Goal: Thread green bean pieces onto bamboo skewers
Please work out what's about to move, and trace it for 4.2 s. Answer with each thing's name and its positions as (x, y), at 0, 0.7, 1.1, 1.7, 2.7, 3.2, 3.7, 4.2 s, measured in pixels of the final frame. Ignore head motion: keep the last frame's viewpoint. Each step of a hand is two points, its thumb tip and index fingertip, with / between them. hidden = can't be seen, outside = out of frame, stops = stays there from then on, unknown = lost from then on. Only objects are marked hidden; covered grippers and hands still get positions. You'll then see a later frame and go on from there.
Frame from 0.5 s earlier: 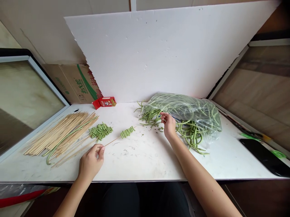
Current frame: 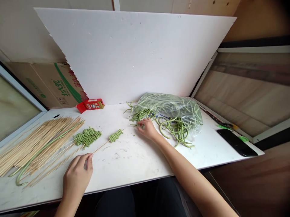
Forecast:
long green bean: hidden (148, 118) (171, 101) (166, 117) (121, 119) (126, 132) (130, 139) (129, 138)
left hand: (91, 158)/(92, 155) (92, 156)/(93, 156) (92, 157)/(93, 156) (89, 156)/(91, 156) (127, 117)/(131, 113) (132, 125)/(138, 129) (135, 131)/(135, 136) (135, 132)/(135, 134)
right hand: (139, 126)/(137, 124) (146, 115)/(142, 116) (181, 76)/(180, 78) (168, 85)/(170, 83) (134, 103)/(137, 107) (138, 121)/(138, 119) (136, 130)/(136, 129) (134, 131)/(136, 130)

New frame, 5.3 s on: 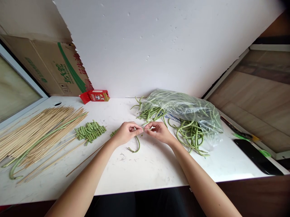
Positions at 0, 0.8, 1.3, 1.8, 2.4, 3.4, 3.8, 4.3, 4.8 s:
left hand: (144, 130)/(143, 131) (144, 131)/(142, 131) (144, 130)/(142, 133) (144, 136)/(142, 138) (147, 139)/(145, 141) (145, 131)/(145, 131) (142, 125)/(142, 130) (144, 130)/(144, 127) (146, 135)/(144, 126)
right hand: (145, 131)/(145, 131) (145, 131)/(144, 131) (144, 130)/(143, 132) (145, 135)/(144, 136) (147, 139)/(146, 138) (151, 125)/(150, 123) (146, 141)/(146, 136) (146, 131)/(145, 126) (145, 133)/(145, 131)

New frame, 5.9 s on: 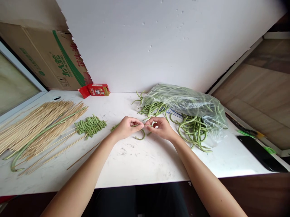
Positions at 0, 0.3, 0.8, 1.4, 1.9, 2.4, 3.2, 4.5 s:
long green bean: (143, 130) (144, 131) (148, 134) (150, 133) (151, 138) (152, 140) (143, 136) (136, 149)
left hand: (145, 126)/(144, 127) (146, 127)/(145, 129) (147, 133)/(146, 135) (148, 130)/(145, 134) (150, 138)/(147, 142) (150, 139)/(148, 144) (144, 127)/(142, 133) (141, 122)/(140, 129)
right hand: (145, 127)/(146, 127) (146, 127)/(147, 128) (148, 133)/(147, 134) (146, 130)/(147, 129) (148, 136)/(149, 137) (150, 138)/(150, 138) (148, 124)/(147, 132) (160, 118)/(160, 120)

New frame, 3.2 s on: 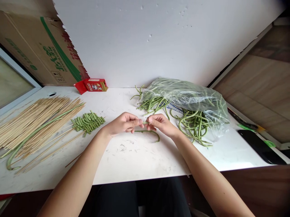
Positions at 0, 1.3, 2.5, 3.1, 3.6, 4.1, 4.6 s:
long green bean: (143, 131) (136, 145) (138, 153) (136, 150) (135, 151) (136, 151) (135, 154)
left hand: (143, 122)/(142, 129) (141, 117)/(139, 125) (148, 122)/(146, 127) (145, 117)/(146, 119) (145, 118)/(145, 119) (140, 119)/(144, 121) (141, 118)/(142, 120)
right hand: (148, 119)/(147, 127) (161, 113)/(160, 115) (145, 123)/(147, 123) (146, 117)/(146, 116) (144, 118)/(145, 119) (144, 118)/(144, 119) (148, 115)/(148, 115)

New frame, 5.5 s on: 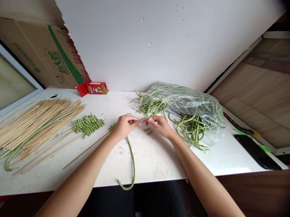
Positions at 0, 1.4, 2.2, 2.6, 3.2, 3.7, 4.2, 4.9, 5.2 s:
long green bean: (132, 154) (130, 155) (123, 155) (123, 154) (123, 154) (126, 150) (125, 148) (121, 144) (121, 144)
left hand: (142, 123)/(142, 120) (142, 125)/(145, 127) (141, 121)/(141, 121) (143, 123)/(142, 122) (144, 127)/(142, 120) (143, 124)/(142, 121) (145, 124)/(144, 123) (141, 120)/(140, 120) (140, 120)/(139, 119)
right hand: (146, 120)/(144, 124) (143, 124)/(145, 126) (144, 127)/(142, 126) (149, 117)/(145, 120) (144, 122)/(142, 123) stops

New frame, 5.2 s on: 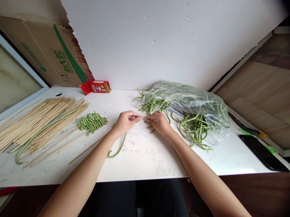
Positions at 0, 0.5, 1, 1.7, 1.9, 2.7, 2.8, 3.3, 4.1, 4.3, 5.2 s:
long green bean: (123, 142) (123, 143) (123, 142) (127, 137) (127, 137) (122, 138) (122, 139) (122, 138) (121, 137) (118, 140) (124, 137)
left hand: (143, 118)/(141, 118) (143, 119)/(141, 118) (144, 122)/(142, 120) (145, 122)/(143, 119) (145, 121)/(143, 120) (149, 127)/(148, 127) (150, 127)/(148, 128) (148, 125)/(147, 127) (146, 121)/(144, 121) (147, 125)/(145, 122) (146, 122)/(145, 122)
right hand: (146, 120)/(144, 120) (149, 125)/(145, 126) (149, 122)/(147, 126) (149, 116)/(150, 117) (147, 120)/(147, 118) (148, 125)/(149, 125) (150, 126)/(149, 126) (157, 124)/(157, 126) (147, 122)/(147, 124) (148, 120)/(146, 120) (145, 121)/(146, 121)

